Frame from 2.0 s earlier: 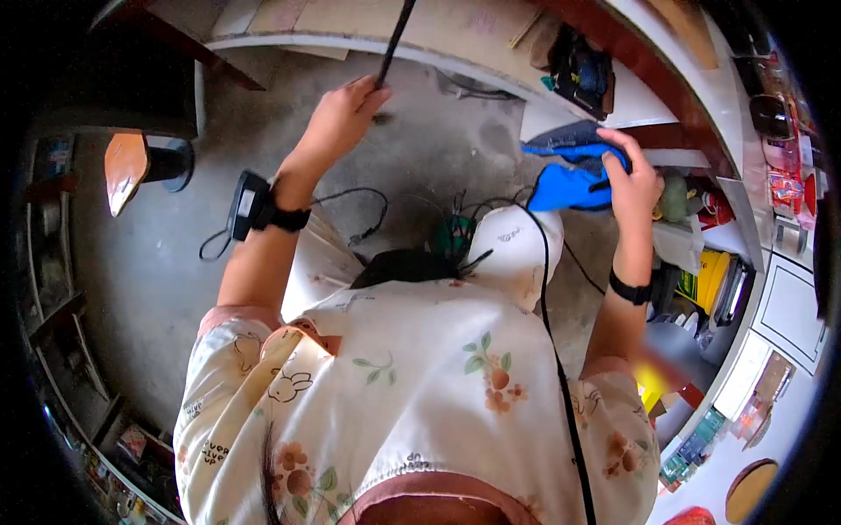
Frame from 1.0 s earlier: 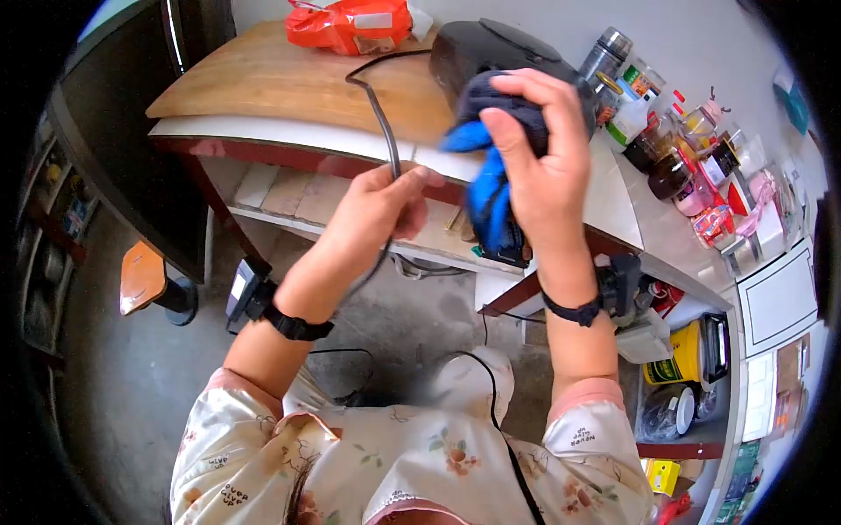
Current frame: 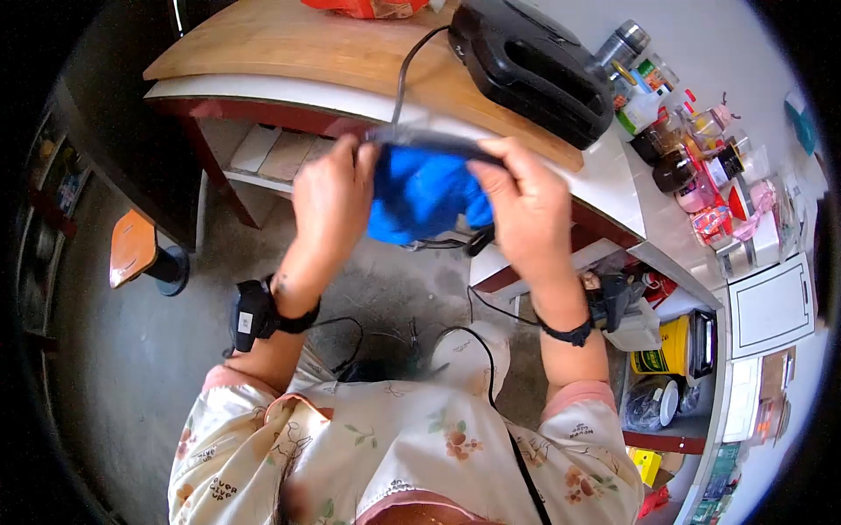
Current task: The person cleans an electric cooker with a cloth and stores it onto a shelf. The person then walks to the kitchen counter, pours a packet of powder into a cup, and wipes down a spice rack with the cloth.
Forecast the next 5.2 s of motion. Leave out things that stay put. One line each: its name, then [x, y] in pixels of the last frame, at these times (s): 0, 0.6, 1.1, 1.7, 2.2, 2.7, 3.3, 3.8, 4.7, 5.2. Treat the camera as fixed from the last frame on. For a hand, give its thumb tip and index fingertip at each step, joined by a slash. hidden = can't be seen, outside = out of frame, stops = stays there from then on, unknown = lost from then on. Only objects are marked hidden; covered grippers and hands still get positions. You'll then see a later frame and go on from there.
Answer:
blue and grey cloth: [427, 184] [546, 81] [500, 94] [529, 80] [464, 99] [465, 105] [533, 147] [494, 88] [514, 50] [483, 46]
black electric cooker: [532, 68] [532, 68] [532, 68] [532, 68] [532, 68] [573, 73] [564, 65] [568, 31] [538, 50] [526, 71]
black power cord: [398, 112] [440, 30] stops
left hand: [375, 147]/[362, 155] [581, 125]/[599, 103] [535, 109]/[555, 87] [572, 119]/[586, 101] [494, 60]/[503, 40] [473, 57]/[477, 37] [551, 142]/[577, 119] [515, 93]/[523, 69] [544, 59]/[536, 55] [538, 57]/[533, 51]
right hand: [467, 166]/[475, 152] [620, 111]/[608, 98] [600, 114]/[601, 108] [609, 99]/[604, 94] [601, 95]/[595, 93] [583, 103]/[591, 90] [624, 61]/[626, 51] outside outside outside

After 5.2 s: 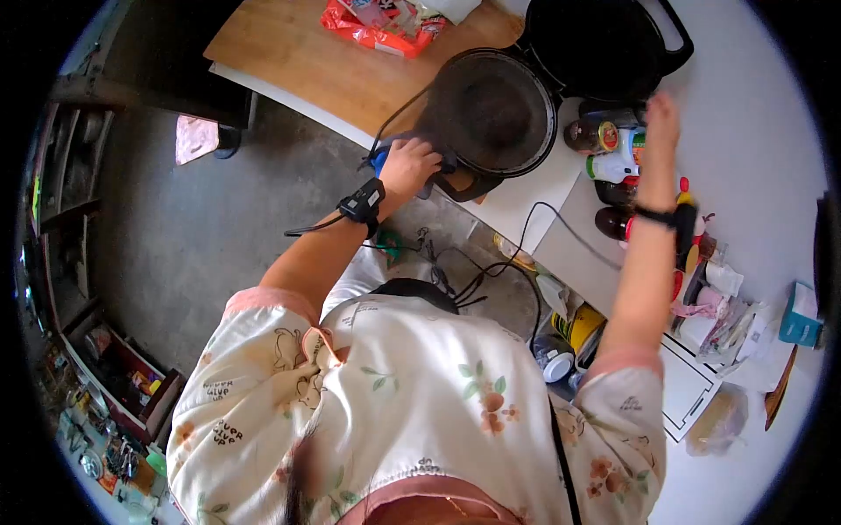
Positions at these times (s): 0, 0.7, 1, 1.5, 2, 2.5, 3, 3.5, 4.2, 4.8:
blue and grey cloth: [401, 160] [418, 135] [414, 160] [445, 215] [401, 165] [453, 213] [487, 221] [475, 232] [471, 225] [481, 227]
left hand: [435, 169]/[438, 161] [420, 116]/[409, 111] [408, 139]/[401, 146] [450, 182]/[424, 184] [425, 142]/[396, 141] [450, 193]/[436, 195] [441, 174]/[443, 178] [443, 172]/[445, 181] [440, 184]/[444, 188] [456, 209]/[460, 199]
right hand: [644, 97]/[652, 93] [472, 190]/[469, 192] [471, 190]/[469, 193] [470, 191]/[473, 193] [468, 187]/[466, 190] [470, 191]/[467, 194] [500, 197]/[506, 184] [487, 202]/[490, 193] [460, 190]/[460, 192] [483, 221]/[482, 204]

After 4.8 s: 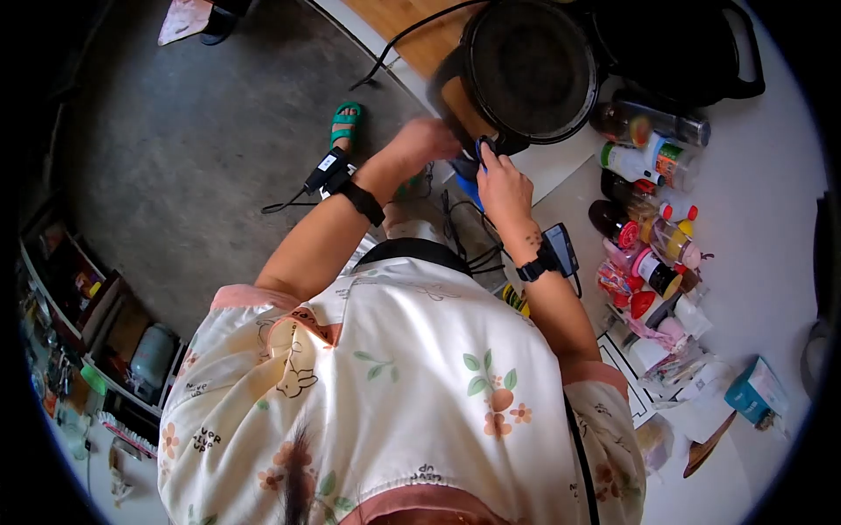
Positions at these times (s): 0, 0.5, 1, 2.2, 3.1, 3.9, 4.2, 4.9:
blue and grey cloth: [474, 173] [489, 175] [478, 185] [353, 149] [411, 56] [413, 61] [429, 108] [432, 104]
left hand: [450, 144]/[458, 134] [447, 108]/[449, 127] [446, 106]/[451, 123] [348, 143]/[355, 137] [457, 75]/[441, 65] [438, 53]/[429, 63] [435, 95]/[426, 105] [448, 105]/[443, 126]
right hand: [479, 166]/[483, 146] [522, 170]/[526, 146] [496, 174]/[502, 150] [376, 214]/[363, 191] [480, 146]/[482, 144] stops

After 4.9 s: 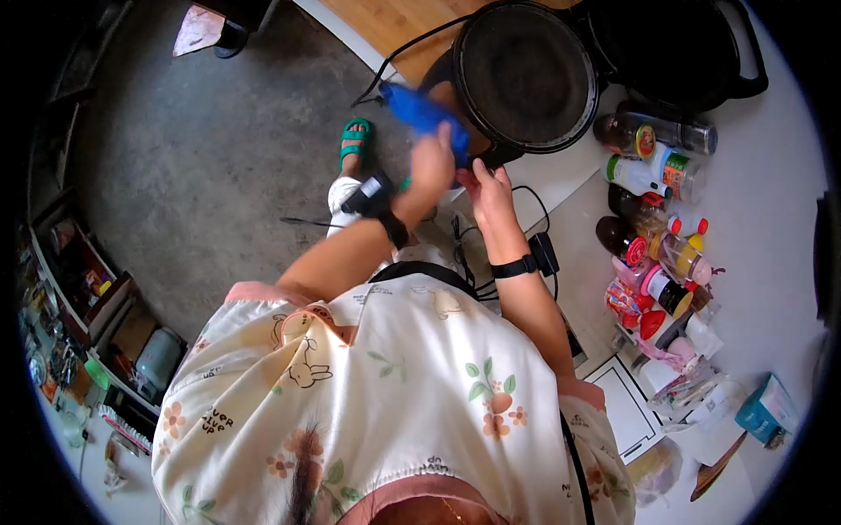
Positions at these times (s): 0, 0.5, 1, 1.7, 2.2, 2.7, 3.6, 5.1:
blue and grey cloth: [428, 118] [462, 183] [445, 200] [394, 175] [370, 170] [464, 216] [470, 162] [497, 176]
black electric cooker: [526, 79] [526, 79] [526, 79] [535, 85] [548, 91] [552, 115] [542, 99] [538, 94]
left hand: [444, 119]/[440, 141] [478, 175]/[458, 191] [452, 183]/[437, 179] [394, 164]/[376, 157] [373, 155]/[368, 153] [462, 184]/[465, 206] [436, 102]/[453, 129] [454, 112]/[440, 120]
right hand: [475, 160]/[477, 155] [494, 172]/[481, 167] [678, 154]/[675, 144] [766, 87]/[769, 89] [501, 193]/[516, 180] [464, 228]/[477, 200] [466, 166]/[463, 152] [510, 169]/[513, 147]

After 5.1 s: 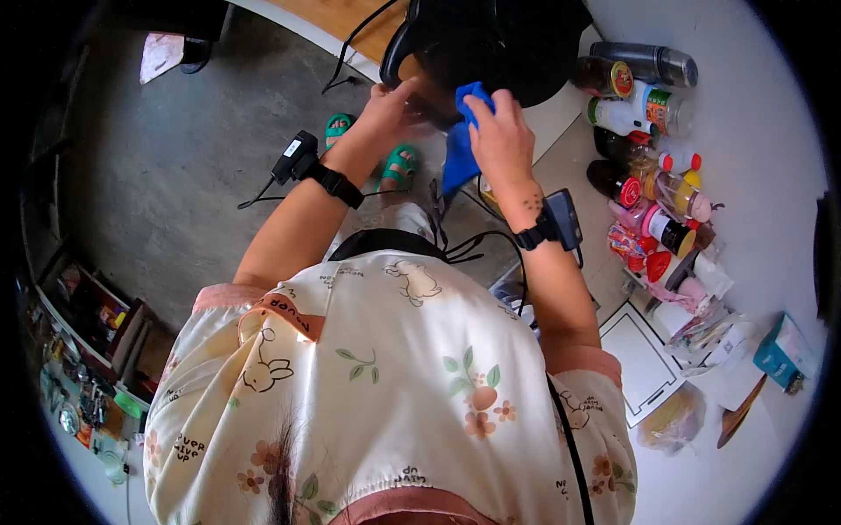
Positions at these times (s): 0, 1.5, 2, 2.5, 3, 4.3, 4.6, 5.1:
blue and grey cloth: [465, 134] [465, 110] [462, 92] [444, 83] [424, 70] [442, 68] [447, 78] [573, 34]
black electric cooker: [493, 47] [479, 34] [478, 32] [480, 26] [481, 26] [487, 30] [495, 34] [483, 31]
left hand: [414, 79]/[404, 89] [402, 63]/[403, 77] [402, 62]/[402, 77] [406, 65]/[403, 77] [420, 87]/[403, 71] [404, 82]/[408, 60] [403, 78]/[408, 53] [413, 67]/[398, 74]
right hand: [477, 124]/[476, 103] [467, 79]/[461, 64] [467, 93]/[451, 69] [417, 42]/[414, 33] [401, 57]/[388, 45] [424, 24]/[426, 19] [411, 78]/[416, 74] [590, 11]/[599, 5]

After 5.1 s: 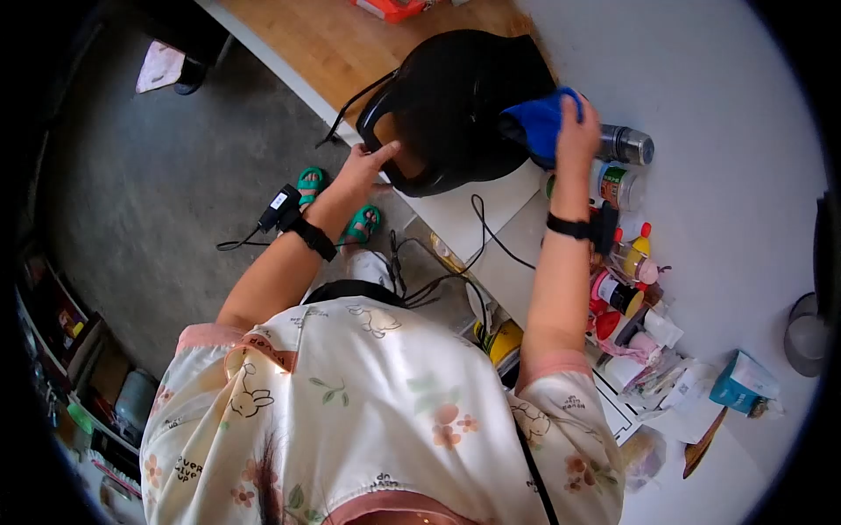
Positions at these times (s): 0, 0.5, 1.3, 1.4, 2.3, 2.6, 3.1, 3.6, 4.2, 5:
blue and grey cloth: [541, 121] [537, 72] [535, 109] [519, 125] [516, 226] [475, 196] [494, 171] [458, 199] [458, 199] [444, 196]
black power cord: [346, 108] [346, 108] [346, 108] [346, 108] hidden hidden hidden [344, 157] [394, 179] [277, 158]
left hand: [393, 142]/[376, 144] [389, 143]/[375, 138] [384, 138]/[379, 136] [389, 139]/[385, 138] [372, 108]/[368, 122] [335, 98]/[338, 111] [324, 136]/[324, 126] [347, 159]/[348, 175] [353, 132]/[364, 144] [295, 183]/[296, 194]
right hand: [560, 101]/[570, 94] [534, 57]/[540, 43] [547, 97]/[559, 91] [527, 117]/[540, 109] [526, 220]/[547, 221] [457, 201]/[476, 180] [494, 179]/[505, 161] [441, 223]/[449, 200] [454, 268]/[459, 265] [441, 212]/[459, 188]

